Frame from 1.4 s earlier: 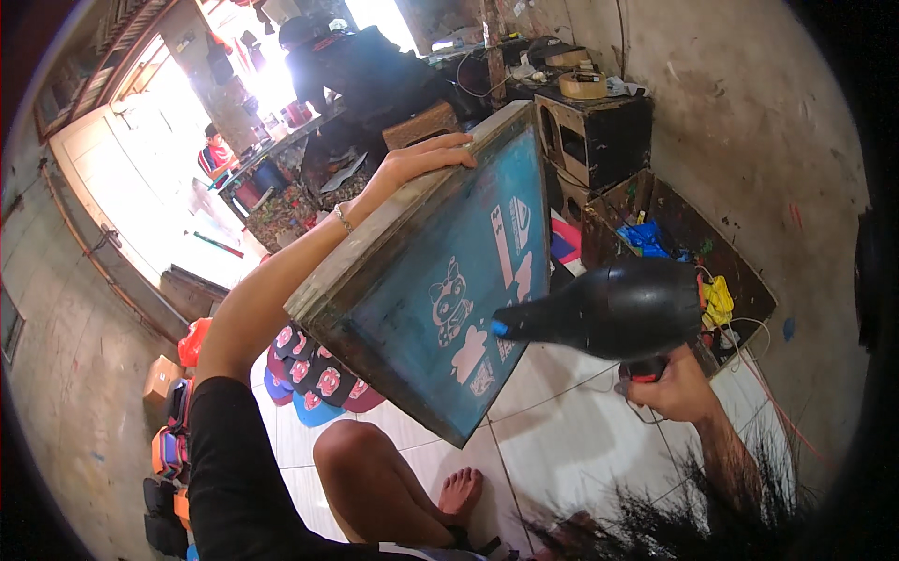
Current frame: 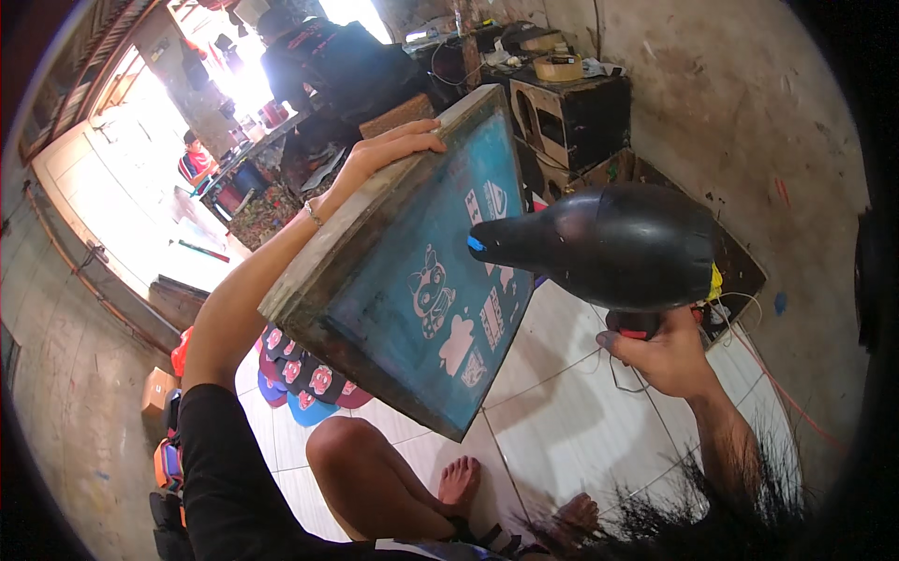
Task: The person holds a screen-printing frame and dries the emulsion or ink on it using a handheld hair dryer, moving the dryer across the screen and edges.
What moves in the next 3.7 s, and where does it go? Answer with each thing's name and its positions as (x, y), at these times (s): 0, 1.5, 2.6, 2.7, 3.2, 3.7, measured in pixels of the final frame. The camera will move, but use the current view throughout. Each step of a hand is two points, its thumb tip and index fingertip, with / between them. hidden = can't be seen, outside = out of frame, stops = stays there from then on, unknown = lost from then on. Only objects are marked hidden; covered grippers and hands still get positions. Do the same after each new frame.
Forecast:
wooden screen-printing frame with blue mesh: (426, 266) (435, 273) (432, 257) (442, 244) (493, 154) hidden
black hair dryer: (611, 250) (578, 250) (649, 223) (656, 231) (672, 223) (672, 223)
left hand: (426, 182)/(439, 149) (412, 175)/(424, 148) (309, 170)/(321, 126) (305, 174)/(316, 126) (380, 99)/(392, 67) unknown
right hand: (607, 349)/(611, 291) (605, 364)/(585, 302) (650, 243)/(660, 243) (656, 249)/(667, 251) (705, 231)/(705, 227) unknown

